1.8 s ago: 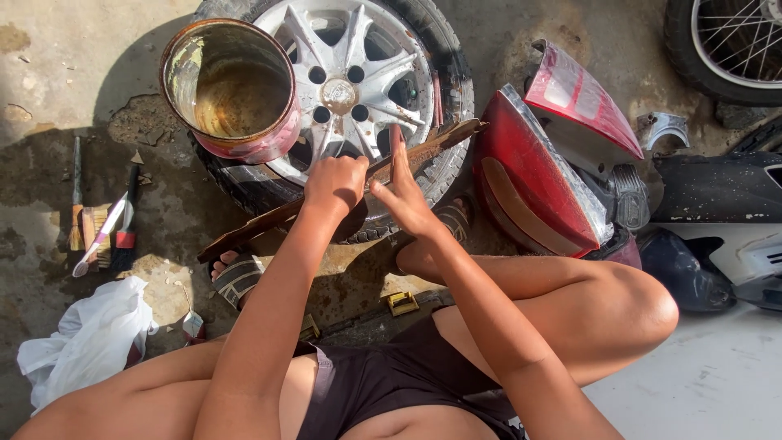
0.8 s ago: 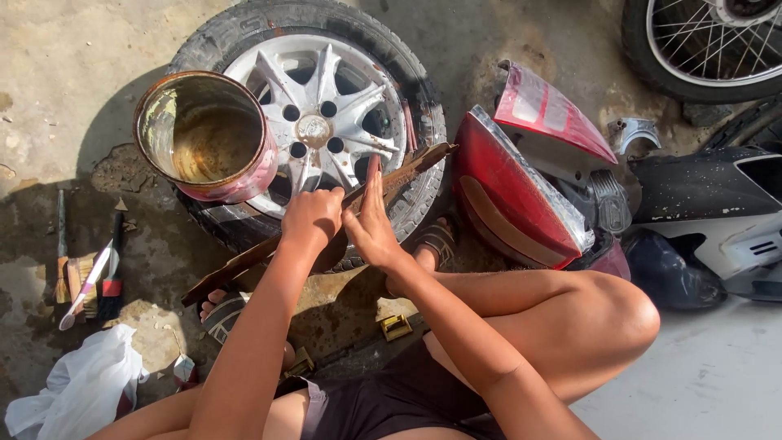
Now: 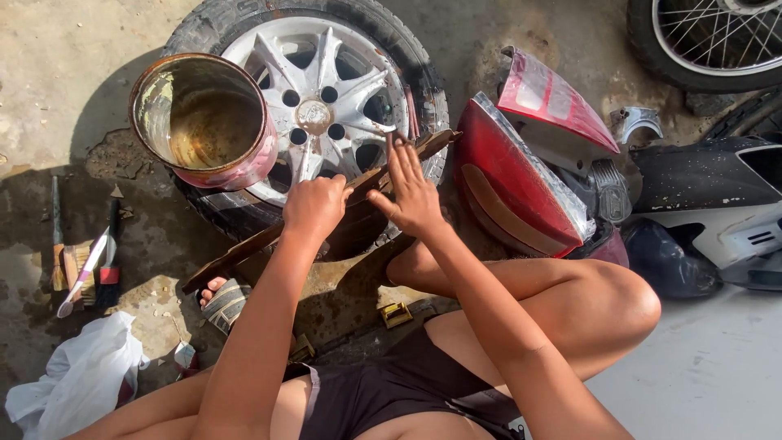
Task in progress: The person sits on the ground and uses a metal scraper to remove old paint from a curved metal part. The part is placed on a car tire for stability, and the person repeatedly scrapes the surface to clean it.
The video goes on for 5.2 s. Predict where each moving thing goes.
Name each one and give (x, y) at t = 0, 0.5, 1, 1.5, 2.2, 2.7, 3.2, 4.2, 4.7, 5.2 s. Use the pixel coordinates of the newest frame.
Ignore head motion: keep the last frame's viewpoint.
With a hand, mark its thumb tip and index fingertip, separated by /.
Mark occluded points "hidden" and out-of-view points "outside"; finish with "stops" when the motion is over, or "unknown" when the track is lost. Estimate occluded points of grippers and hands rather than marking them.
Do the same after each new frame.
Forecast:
long rusty curved metal part: (324, 208) (326, 210) (326, 214) (324, 219) (323, 215) (324, 215) (324, 214) (328, 218) (334, 224) (329, 229)
small folded brown sandpaper: (396, 141) (397, 141) (371, 158) (350, 174) (342, 178) (346, 173) (347, 169) (419, 141) (450, 134) (449, 132)
left hand: (341, 193)/(333, 196) (341, 190)/(336, 196) (344, 196)/(342, 194) (342, 193)/(345, 197) (347, 197)/(347, 208) (341, 193)/(340, 200) (345, 193)/(344, 204) (348, 196)/(348, 198) (349, 201)/(352, 204) (345, 204)/(351, 207)
right hand: (367, 192)/(393, 145) (372, 190)/(393, 148) (378, 185)/(368, 159) (400, 163)/(347, 167) (394, 161)/(344, 172) (381, 176)/(350, 168) (402, 161)/(355, 166) (396, 232)/(415, 150) (422, 218)/(442, 146) (419, 207)/(441, 142)

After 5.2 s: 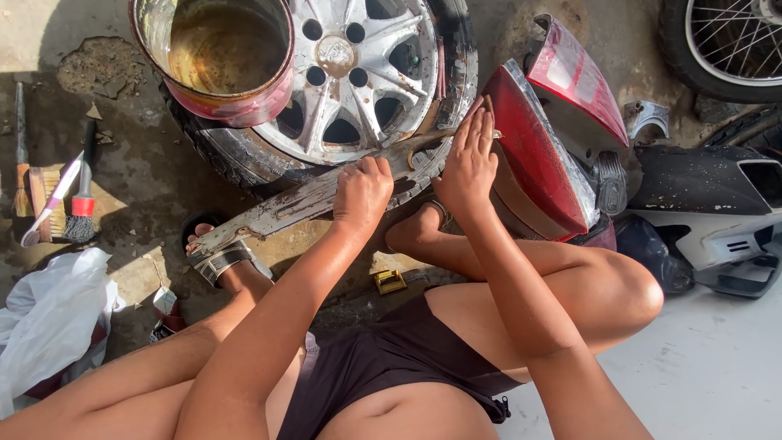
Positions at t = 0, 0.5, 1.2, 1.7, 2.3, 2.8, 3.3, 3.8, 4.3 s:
small folded brown sandpaper: (483, 105) (480, 109) (482, 118) (453, 110) (445, 114) (436, 117) (441, 111) stops
left hand: (362, 166)/(369, 170) (366, 171)/(372, 169) (367, 175)/(373, 172) (369, 177)/(371, 176) (370, 178)/(376, 180) (373, 180)/(376, 179) (372, 170)/(375, 172) (373, 169)/(376, 170) (374, 160)/(374, 168)
right hand: (435, 181)/(472, 115) (439, 185)/(467, 122) (434, 163)/(473, 129) (425, 172)/(450, 116) (413, 182)/(439, 116) (406, 197)/(429, 125) (414, 195)/(436, 124) (426, 195)/(443, 125) (421, 205)/(441, 127)

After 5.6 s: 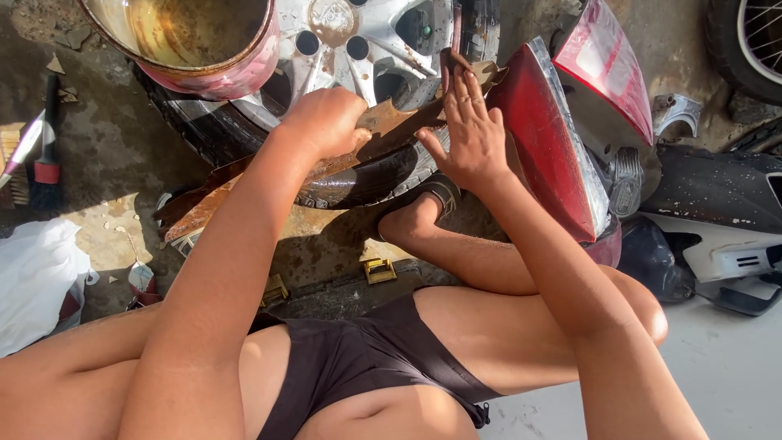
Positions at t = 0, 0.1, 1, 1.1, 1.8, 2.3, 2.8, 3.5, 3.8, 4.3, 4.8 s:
small folded brown sandpaper: (455, 64) (444, 71) (450, 65) (451, 62) (453, 67) (453, 62) (462, 56) (451, 69) (448, 73) (447, 75) (437, 75)
left hand: (360, 138)/(345, 125) (358, 131)/(344, 123) (352, 135)/(340, 126) (354, 133)/(341, 124) (355, 138)/(339, 130) (354, 140)/(342, 134) (358, 138)/(346, 131) (358, 144)/(350, 143) (354, 137)/(355, 139) (362, 138)/(354, 133) (365, 133)/(355, 130)
right hand: (419, 130)/(454, 85) (403, 149)/(438, 88) (397, 134)/(445, 79) (399, 131)/(445, 79) (398, 133)/(448, 78) (403, 128)/(448, 76) (406, 118)/(452, 69) (403, 134)/(446, 78) (395, 149)/(441, 90) (403, 144)/(442, 86) (392, 167)/(429, 88)

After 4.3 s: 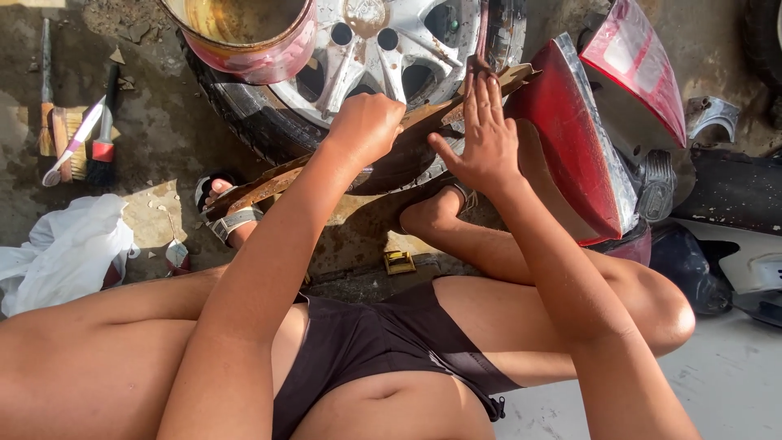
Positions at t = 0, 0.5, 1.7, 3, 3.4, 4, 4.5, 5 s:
long rusty curved metal part: (370, 142) (371, 141) (382, 146) (381, 134) (381, 134) (387, 144) stops
small folded brown sandpaper: (479, 67) (469, 67) (496, 60) (466, 69) (473, 69) (472, 84) (471, 95) (471, 106)
left hand: (393, 128)/(385, 123) (395, 123)/(386, 120) (388, 129)/(393, 129) (391, 15)/outside outside outside (519, 68)/(515, 76) (510, 70)/(526, 66)
right hand: (432, 134)/(473, 78) (420, 158)/(460, 80) (455, 118)/(492, 73) (430, 142)/(459, 72) (438, 141)/(465, 70) (437, 155)/(470, 87) (437, 153)/(465, 100) (438, 151)/(463, 100)

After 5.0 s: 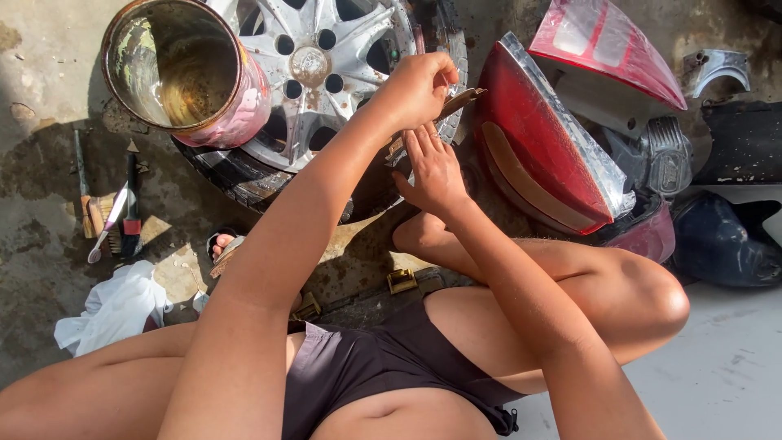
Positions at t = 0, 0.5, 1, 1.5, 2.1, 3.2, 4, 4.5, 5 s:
long rusty curved metal part: (348, 183) (339, 182) (338, 177) (334, 183) (330, 184) (335, 183) (339, 186) (337, 182) (341, 177)
small folded brown sandpaper: (415, 128) (429, 91) (425, 84) (426, 85) (431, 90) (396, 114) (387, 112) (383, 114) (380, 110)
left hand: (437, 89)/(450, 82) (361, 155)/(352, 175) (366, 144)/(368, 152) (365, 147)/(363, 152) (365, 156)/(364, 164) (362, 155)/(371, 148) (361, 162)/(377, 149) (360, 162)/(381, 145) (361, 161)/(381, 142)
right hand: (399, 174)/(405, 125) (414, 159)/(425, 100) (407, 158)/(424, 94) (411, 157)/(424, 95) (425, 168)/(425, 104) (360, 210)/(391, 122) (342, 208)/(387, 108) (336, 210)/(383, 111) (351, 205)/(380, 110)

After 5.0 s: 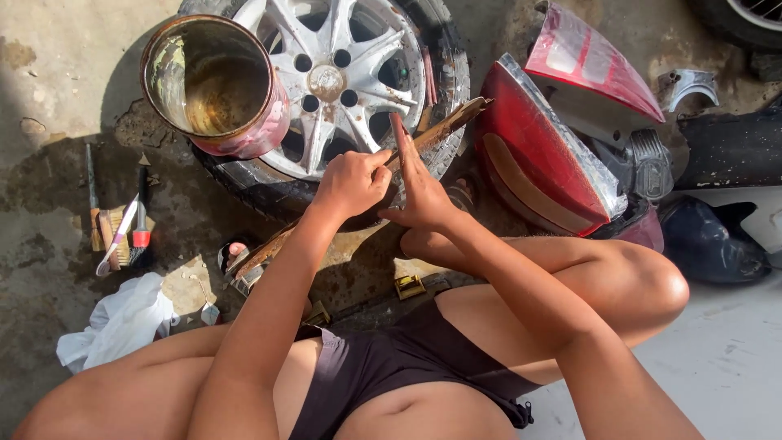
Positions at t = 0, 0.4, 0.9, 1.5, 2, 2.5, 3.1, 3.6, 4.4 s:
long rusty curved metal part: (359, 186) (345, 185) (347, 197) (346, 199) (344, 201) (351, 200) (352, 206) (357, 201) (360, 193)
small folded brown sandpaper: (397, 122) (390, 120) (388, 141) (398, 133) (396, 136) (392, 143) (401, 139) (413, 131) (440, 109)
left hand: (378, 170)/(396, 153) (377, 167)/(393, 153) (384, 179)/(392, 168) (377, 180)/(392, 163) (381, 180)/(390, 166) (387, 176)/(377, 185) (382, 183)/(383, 185) (386, 185)/(385, 186) (381, 179)/(395, 166)
right hand: (370, 212)/(397, 123) (366, 208)/(391, 113) (384, 215)/(384, 129) (413, 205)/(396, 139) (400, 213)/(390, 138) (406, 216)/(384, 143) (414, 210)/(399, 145) (430, 199)/(410, 137) (457, 175)/(439, 121)

